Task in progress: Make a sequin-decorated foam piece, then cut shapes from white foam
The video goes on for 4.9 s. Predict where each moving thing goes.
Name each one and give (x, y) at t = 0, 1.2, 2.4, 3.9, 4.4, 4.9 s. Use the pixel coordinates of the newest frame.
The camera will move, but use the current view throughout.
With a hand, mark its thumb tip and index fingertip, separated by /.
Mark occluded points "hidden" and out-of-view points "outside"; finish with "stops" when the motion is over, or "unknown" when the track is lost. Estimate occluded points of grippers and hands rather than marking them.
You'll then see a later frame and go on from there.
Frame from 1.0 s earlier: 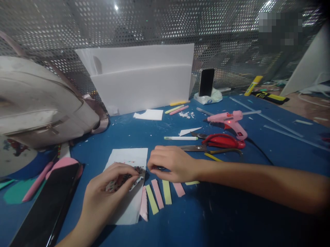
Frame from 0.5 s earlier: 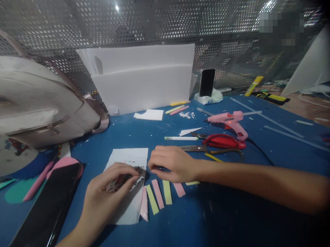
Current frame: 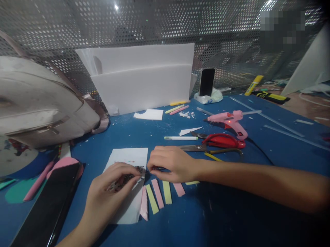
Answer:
left hand: (137, 176)/(139, 177) (143, 181)/(149, 183) (144, 182)/(148, 186) (145, 183)/(148, 187) (143, 180)/(146, 184) (139, 177)/(141, 180)
right hand: (153, 172)/(153, 173) (152, 181)/(152, 180) (153, 175)/(151, 178) (155, 175)/(153, 179) (151, 181)/(150, 179) (152, 176)/(153, 175)

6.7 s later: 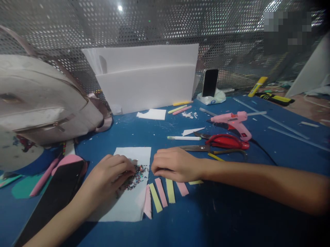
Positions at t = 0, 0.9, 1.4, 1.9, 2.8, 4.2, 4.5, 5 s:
left hand: (133, 170)/(135, 173) (128, 166)/(131, 168) (133, 173)/(135, 175) (134, 173)/(134, 176) (146, 175)/(152, 179) (144, 180)/(143, 182) stops

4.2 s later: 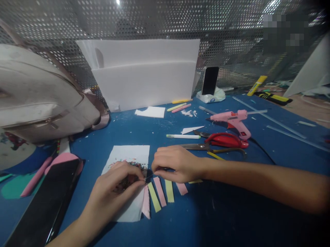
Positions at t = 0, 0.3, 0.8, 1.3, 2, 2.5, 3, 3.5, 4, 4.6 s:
left hand: (142, 179)/(142, 181) (142, 179)/(142, 180) (141, 180)/(141, 181) (141, 179)/(142, 180) (141, 180)/(143, 182) (142, 180)/(144, 177) (144, 179)/(147, 177) (144, 179)/(147, 181) (148, 179)/(151, 181) (149, 181)/(150, 185)

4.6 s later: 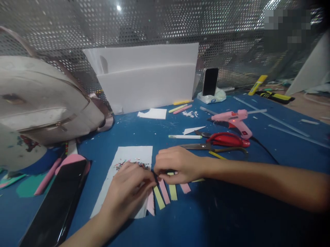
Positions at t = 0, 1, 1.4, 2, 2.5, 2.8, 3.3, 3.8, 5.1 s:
left hand: (153, 179)/(154, 183) (144, 175)/(147, 179) (128, 167)/(131, 168) (121, 179)/(124, 184) (122, 179)/(123, 184) (122, 180)/(124, 185) (125, 178)/(126, 184) (125, 177)/(125, 182) (126, 175)/(126, 180)

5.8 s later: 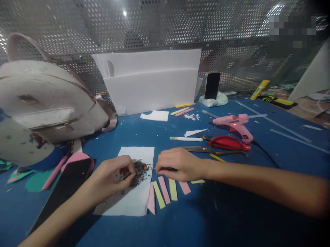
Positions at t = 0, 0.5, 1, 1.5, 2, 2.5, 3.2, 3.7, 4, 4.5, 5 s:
left hand: (131, 174)/(132, 178) (147, 173)/(146, 172) (146, 174)/(147, 173) (147, 174)/(147, 174) (147, 175)/(147, 174) (147, 175)/(148, 174) (153, 177)/(153, 181) (154, 179)/(153, 187) (156, 181)/(155, 189) stops
right hand: (160, 173)/(159, 175) (164, 168)/(163, 171) (163, 168)/(162, 172) (162, 168)/(163, 171) (162, 169)/(162, 171) (163, 169)/(162, 172) (160, 176)/(161, 178) (160, 181)/(158, 179) (160, 182)/(160, 180) (161, 179)/(160, 180) (163, 176)/(160, 179)

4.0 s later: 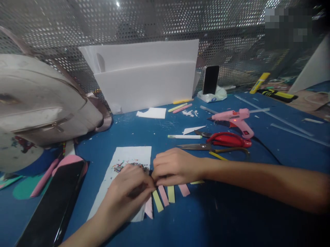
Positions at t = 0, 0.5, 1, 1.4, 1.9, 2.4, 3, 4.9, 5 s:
right hand: (157, 185)/(157, 182) (158, 181)/(157, 182) (160, 177)/(157, 181) (158, 184)/(157, 183) (157, 183)/(158, 181) (157, 182)/(156, 181) stops

